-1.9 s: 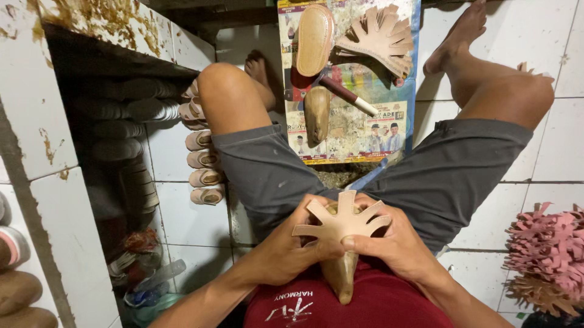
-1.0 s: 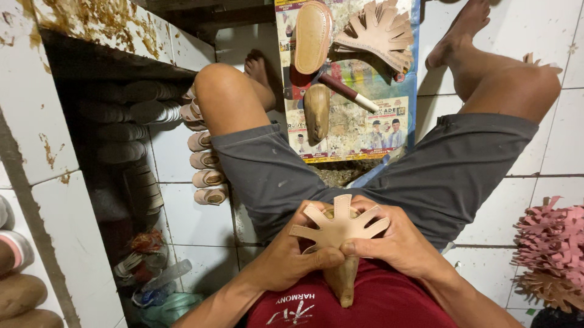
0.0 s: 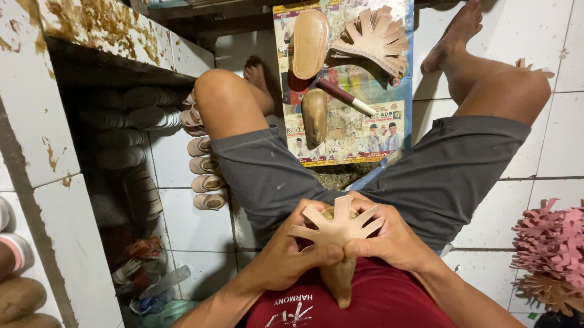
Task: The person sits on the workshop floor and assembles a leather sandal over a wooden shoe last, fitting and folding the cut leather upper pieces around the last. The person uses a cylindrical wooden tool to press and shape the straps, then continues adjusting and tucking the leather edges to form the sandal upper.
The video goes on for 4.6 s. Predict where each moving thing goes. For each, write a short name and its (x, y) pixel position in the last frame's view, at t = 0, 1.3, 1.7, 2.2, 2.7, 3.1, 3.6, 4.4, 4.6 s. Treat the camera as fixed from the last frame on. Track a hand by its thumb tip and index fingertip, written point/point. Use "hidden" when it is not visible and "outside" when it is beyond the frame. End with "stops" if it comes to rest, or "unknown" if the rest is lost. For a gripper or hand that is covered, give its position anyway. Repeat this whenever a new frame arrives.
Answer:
wooden shoe last with beige leather sandal upper: (338, 248) (315, 256) (312, 255) (303, 267) (318, 272) (341, 254) (370, 261) (345, 232) (332, 219)
left hand: (336, 253)/(332, 216) (307, 262)/(299, 215) (299, 259)/(290, 212) (285, 277)/(285, 230) (318, 298)/(310, 246) (345, 267)/(343, 220) (354, 259)/(346, 246) (319, 218)/(331, 207) (308, 209)/(320, 192)
right hand: (348, 249)/(340, 228) (350, 242)/(345, 249) (344, 242)/(335, 244) (333, 252)/(324, 246) (344, 260)/(296, 183) (351, 260)/(337, 217) (393, 259)/(367, 229) (367, 219)/(346, 189) (345, 209)/(323, 181)

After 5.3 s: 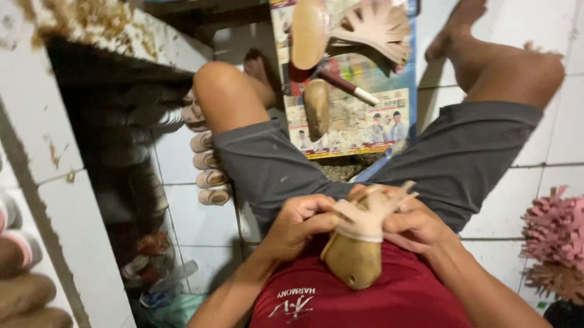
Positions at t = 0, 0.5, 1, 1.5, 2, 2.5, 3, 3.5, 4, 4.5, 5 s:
wooden shoe last with beige leather sandal upper: (360, 237) (375, 252) (388, 304) (350, 239) (345, 243) (351, 250) (351, 254) (349, 253) (353, 272) (349, 254) (334, 251)
left hand: (329, 219)/(339, 217) (353, 231)/(357, 233) (347, 293)/(381, 274) (347, 259)/(335, 191) (346, 233)/(341, 211) (354, 250)/(348, 220) (349, 255)/(343, 223) (348, 257)/(341, 222) (353, 287)/(345, 250) (352, 256)/(352, 214) (320, 239)/(323, 217)
right hand: (389, 224)/(353, 196) (407, 257)/(378, 224) (413, 322)/(382, 306) (364, 249)/(351, 178) (366, 220)/(357, 198) (360, 206)/(362, 213) (356, 208)/(355, 217) (378, 229)/(362, 211) (384, 269)/(370, 248) (380, 227)/(363, 225) (370, 234)/(349, 211)

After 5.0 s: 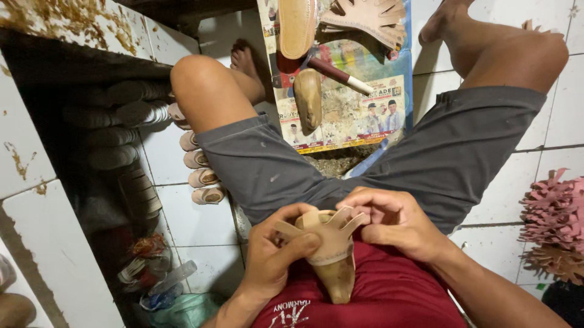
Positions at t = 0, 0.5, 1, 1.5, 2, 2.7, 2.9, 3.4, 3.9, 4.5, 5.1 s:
wooden shoe last with beige leather sandal upper: (329, 251) (327, 254) (338, 276) (336, 254) (339, 258) (359, 286) (347, 256) (363, 266) (366, 279) (353, 271) (362, 288)
left hand: (315, 239)/(318, 215) (310, 249)/(313, 218) (325, 279)/(324, 240) (328, 245)/(332, 218) (330, 251)/(329, 217) (351, 301)/(355, 261) (342, 259)/(324, 190) (339, 252)/(342, 241) (356, 249)/(403, 201) (342, 237)/(342, 237) (358, 268)/(382, 219)
right hand: (367, 232)/(344, 208) (349, 217)/(343, 220) (350, 255)/(292, 192) (370, 234)/(356, 211) (355, 211)/(355, 219) (380, 279)/(304, 203) (369, 233)/(356, 157) (389, 256)/(371, 218) (399, 281)/(377, 235) (372, 270)/(359, 173) (386, 313)/(387, 200)

